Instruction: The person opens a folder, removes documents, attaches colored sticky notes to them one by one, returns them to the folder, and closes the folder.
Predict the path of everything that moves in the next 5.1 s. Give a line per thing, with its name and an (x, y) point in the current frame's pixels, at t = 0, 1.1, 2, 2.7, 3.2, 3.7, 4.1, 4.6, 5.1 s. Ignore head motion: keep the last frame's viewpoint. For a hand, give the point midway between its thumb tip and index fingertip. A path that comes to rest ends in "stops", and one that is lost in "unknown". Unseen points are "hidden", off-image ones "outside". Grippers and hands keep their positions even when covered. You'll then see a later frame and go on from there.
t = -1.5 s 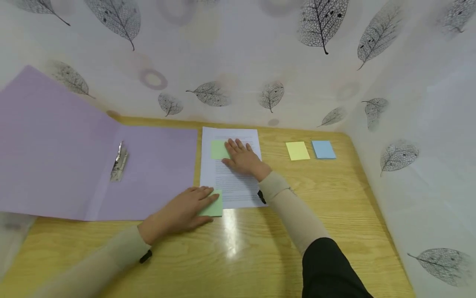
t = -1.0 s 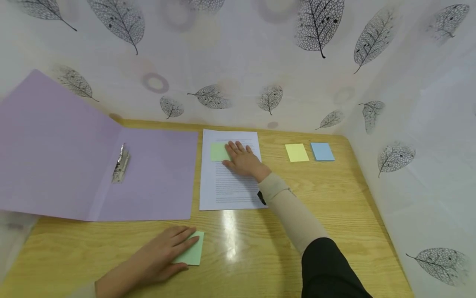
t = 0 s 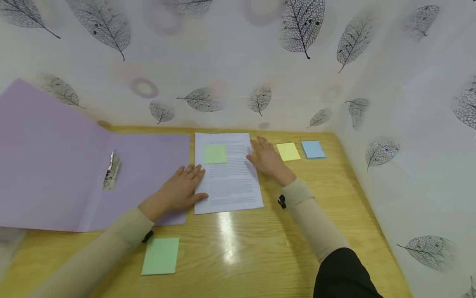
yellow sticky note pad: (289, 151) (273, 151) (224, 168) (218, 177) (217, 182) (220, 193) stops
single yellow sticky note: hidden hidden hidden hidden hidden (219, 178) (221, 177) (221, 177) (231, 162)
left hand: (205, 183) (207, 177) (213, 161) (209, 168) (209, 171) (212, 180) (215, 183) (212, 186) (213, 188)
right hand: (249, 147) (271, 152) (220, 171) (219, 184) (219, 179) (222, 173) (224, 172) (225, 174) (237, 162)

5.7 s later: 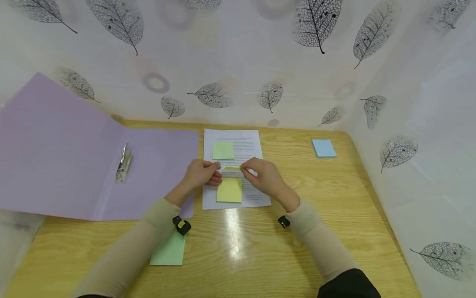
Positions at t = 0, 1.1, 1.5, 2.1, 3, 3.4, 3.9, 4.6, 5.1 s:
yellow sticky note pad: (230, 190) (230, 190) (230, 190) (230, 190) (230, 190) (230, 190) (230, 190) (231, 190) (215, 195)
single yellow sticky note: (232, 169) (246, 167) (250, 164) stops
left hand: (220, 167) (234, 159) (240, 160) (243, 162) (243, 162) (242, 162) (242, 162) (235, 193) (219, 198)
right hand: (241, 171) (251, 157) (255, 155) (256, 154) (248, 164) (253, 162) stops

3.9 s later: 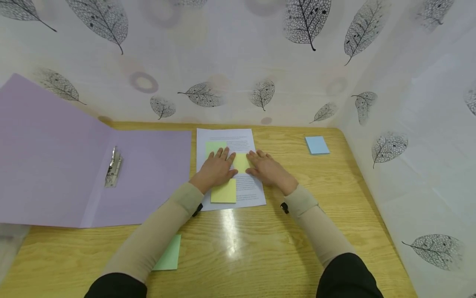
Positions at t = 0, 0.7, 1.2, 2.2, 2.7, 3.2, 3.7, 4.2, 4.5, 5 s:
yellow sticky note pad: (224, 191) (224, 191) (209, 197) (123, 251) stops
printed white page: (228, 168) (228, 168) (228, 168) (228, 168) (228, 168) (228, 168) (228, 168) (228, 165) (227, 161) (221, 154)
left hand: (236, 162) (229, 193) (213, 199) (128, 252) (142, 238) (210, 197) (217, 198) (217, 195) (213, 191) (199, 177)

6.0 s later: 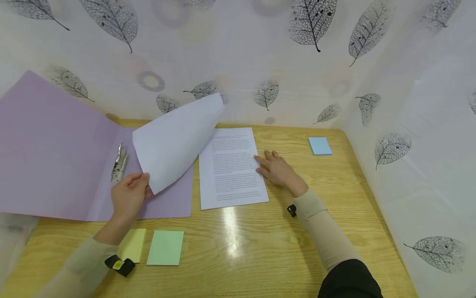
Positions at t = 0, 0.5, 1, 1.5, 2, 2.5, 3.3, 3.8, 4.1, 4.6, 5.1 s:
blue sticky note pad: (320, 146) (320, 146) (320, 146) (320, 146) (320, 146) (320, 146) (314, 147) (273, 152) (250, 161) (228, 169) (218, 172)
printed white page: (175, 142) (166, 148) (166, 155) (159, 163) stops
left hand: (146, 174) (147, 184) (161, 203) (179, 185) (211, 186) unknown

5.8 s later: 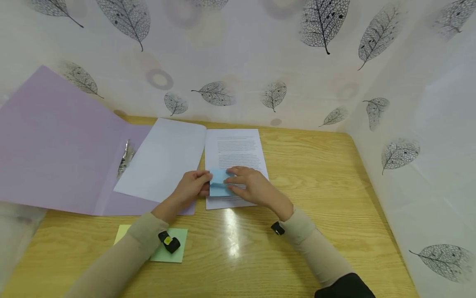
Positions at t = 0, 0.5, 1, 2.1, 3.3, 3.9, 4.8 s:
blue sticky note pad: (222, 183) (228, 190) (228, 197) stops
single blue sticky note: hidden (225, 178) (229, 177) (232, 176) (228, 168) (230, 158) (230, 158)
left hand: (212, 175) (217, 181) (221, 187) (222, 186) (218, 160) (220, 148) (221, 148)
right hand: (226, 186) (230, 175) (235, 172) (239, 172) (240, 170) (236, 148) (235, 149)

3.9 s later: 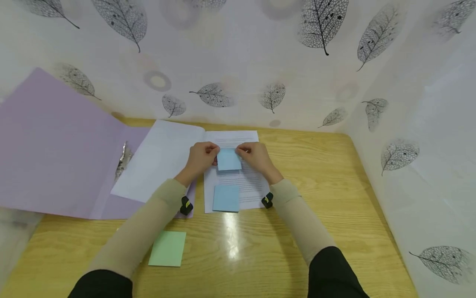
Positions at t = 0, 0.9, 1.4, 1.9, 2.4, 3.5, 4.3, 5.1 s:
blue sticky note pad: (226, 198) (226, 198) (226, 198) (226, 198) (226, 198) (227, 198) (182, 212) (84, 250)
left hand: (219, 149) (220, 150) (221, 150) (223, 155) (223, 156) (228, 201) (183, 213) (87, 249)
right hand: (235, 150) (234, 150) (235, 150) (230, 156) (234, 155) (244, 162) (244, 163) unknown

